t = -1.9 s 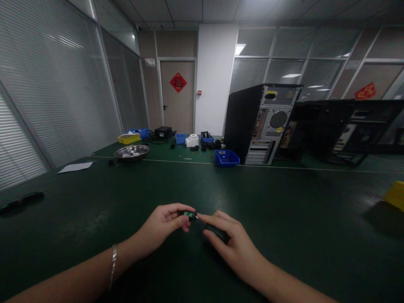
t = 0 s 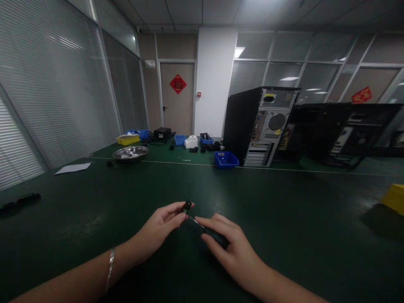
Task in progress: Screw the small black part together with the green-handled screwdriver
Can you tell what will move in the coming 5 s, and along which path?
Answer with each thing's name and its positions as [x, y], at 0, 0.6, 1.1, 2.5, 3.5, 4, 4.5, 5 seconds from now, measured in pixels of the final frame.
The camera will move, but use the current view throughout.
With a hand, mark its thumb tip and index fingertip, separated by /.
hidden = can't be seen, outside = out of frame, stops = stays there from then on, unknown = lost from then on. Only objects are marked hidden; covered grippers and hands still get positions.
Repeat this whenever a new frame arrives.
small black plastic housing: [187, 207] [187, 215] [188, 216] [185, 219] [182, 214] [188, 217] stops
tiny green circuit board: [186, 210] [185, 218] [186, 218] [185, 219] [182, 215] [188, 217] stops
left hand: [187, 214]/[193, 207] [188, 219]/[195, 220] [187, 218]/[195, 219] [190, 223]/[196, 220] [187, 219]/[184, 209] [186, 215]/[196, 211] [188, 218]/[197, 219] [188, 217]/[197, 219]

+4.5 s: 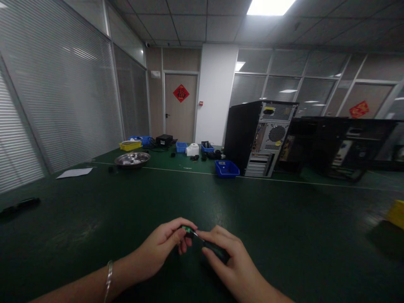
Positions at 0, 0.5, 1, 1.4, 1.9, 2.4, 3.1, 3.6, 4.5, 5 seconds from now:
green-handled screwdriver: [211, 246] [211, 246] [213, 241] [214, 239] [215, 237] [214, 246] [207, 263] [213, 250] [208, 256] [207, 258]
small black plastic housing: [188, 231] [188, 231] [187, 226] [188, 228] [186, 248] [187, 246] [189, 244] [193, 246] [194, 254] [193, 255]
tiny green circuit board: [188, 230] [188, 230] [185, 228] [189, 239] [193, 254] [195, 258] [198, 252] [200, 247] hidden hidden
left hand: [189, 229]/[198, 231] [189, 228]/[197, 230] [186, 226]/[194, 221] [190, 233]/[194, 223] [196, 268]/[194, 249] [191, 266]/[197, 242] [191, 262]/[197, 240] [198, 269]/[202, 241] [204, 280]/[200, 251] [204, 283]/[199, 255]
right hand: [205, 249]/[193, 233] [204, 248]/[194, 234] [206, 243]/[197, 229] [206, 241]/[197, 226] [208, 240]/[200, 226] [203, 255]/[201, 247] [210, 270]/[197, 268] [206, 255]/[200, 245] [203, 267]/[195, 256] [204, 270]/[194, 246]

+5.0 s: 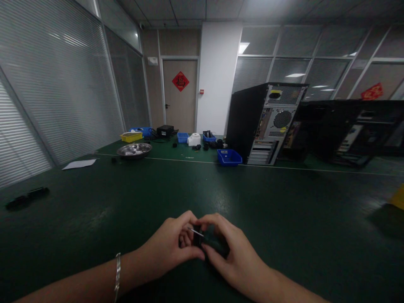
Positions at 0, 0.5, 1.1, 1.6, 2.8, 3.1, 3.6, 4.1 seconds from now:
green-handled screwdriver: [210, 239] [217, 226] [219, 223] [216, 223] [213, 231] stops
small black plastic housing: [197, 237] [190, 211] [137, 175] [184, 206] [189, 217] stops
left hand: [208, 261]/[202, 236] [192, 215]/[195, 203] [134, 175]/[139, 172] [183, 200]/[190, 195] [193, 222]/[199, 215] stops
right hand: [208, 250]/[198, 228] [213, 232]/[206, 212] [213, 228]/[207, 219] [211, 227]/[205, 210] [208, 232]/[196, 216] stops

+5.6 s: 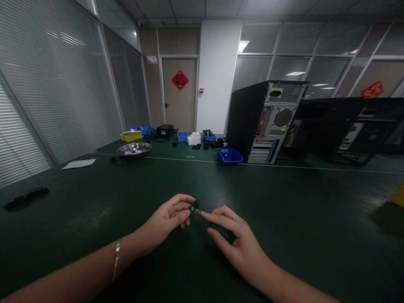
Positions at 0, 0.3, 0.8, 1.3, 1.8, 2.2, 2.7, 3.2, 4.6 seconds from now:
green-handled screwdriver: [217, 227] [217, 228] [215, 231] [215, 233] [217, 223] [217, 224] [212, 238] [218, 229] [211, 242]
small black plastic housing: [193, 207] [194, 214] [192, 217] [193, 220] [191, 233] [193, 248] [191, 231] [197, 224] [198, 225]
tiny green circuit board: [192, 209] [192, 214] [189, 214] [190, 221] [192, 227] [202, 249] [204, 246] [209, 227] hidden
left hand: [193, 212]/[196, 201] [194, 217]/[202, 210] [193, 218]/[201, 216] [196, 218]/[201, 217] [194, 230]/[199, 228] [199, 244]/[207, 229] [196, 248]/[200, 227] [197, 240]/[201, 216] [199, 234]/[202, 216]
right hand: [210, 230]/[199, 212] [211, 230]/[199, 212] [210, 234]/[196, 217] [210, 234]/[196, 218] [212, 226]/[201, 209] [212, 227]/[200, 212] [205, 255]/[206, 241] [207, 238]/[206, 230] [204, 247]/[197, 233]

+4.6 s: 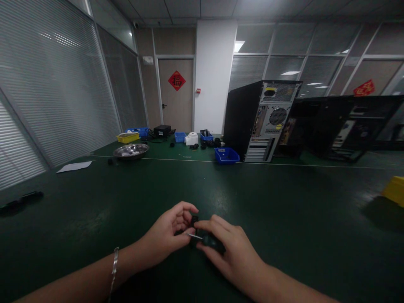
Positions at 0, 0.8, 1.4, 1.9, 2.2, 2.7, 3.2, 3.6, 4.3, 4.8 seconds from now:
green-handled screwdriver: [208, 241] [210, 239] [211, 232] [212, 228] [213, 229] [212, 231] stops
small black plastic housing: [194, 224] [145, 182] [175, 200] [190, 215] [187, 219] stops
left hand: [196, 233]/[199, 216] [146, 181]/[150, 179] [177, 195]/[182, 191] [188, 208]/[197, 208] [192, 225]/[200, 216] [191, 224]/[199, 224] [192, 221]/[198, 223] stops
right hand: [201, 246]/[194, 233] [201, 248]/[193, 242] [203, 239]/[196, 231] [205, 230]/[194, 215] [206, 232]/[193, 216] [204, 233]/[191, 218] [204, 233]/[191, 218] [204, 234]/[190, 222] stops

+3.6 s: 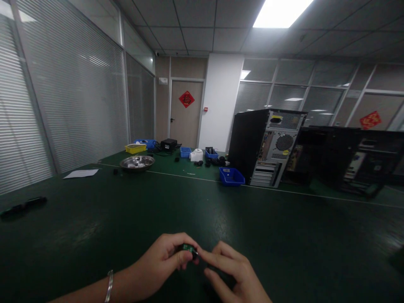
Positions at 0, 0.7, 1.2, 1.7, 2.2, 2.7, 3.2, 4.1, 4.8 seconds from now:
green-handled screwdriver: [216, 269] [216, 270] [215, 270] [216, 266] [217, 267] [217, 269] [217, 264] [217, 267] [221, 256]
small black plastic housing: [190, 252] [190, 251] [191, 250] [191, 247] [193, 247] [191, 242] [193, 241] [192, 249] [193, 255]
left hand: [196, 254]/[203, 254] [198, 253]/[203, 255] [197, 252]/[203, 254] [195, 251]/[204, 250] [197, 249]/[202, 247] [194, 249]/[194, 232] [195, 252]/[203, 235] [194, 251]/[202, 252] [195, 247]/[201, 245]
right hand: [208, 271]/[193, 253] [207, 269]/[191, 251] [207, 269]/[192, 253] [207, 267]/[194, 248] [208, 266]/[195, 247] [209, 266]/[197, 243] [209, 265]/[197, 244] [209, 267]/[196, 246] [214, 256]/[204, 235]

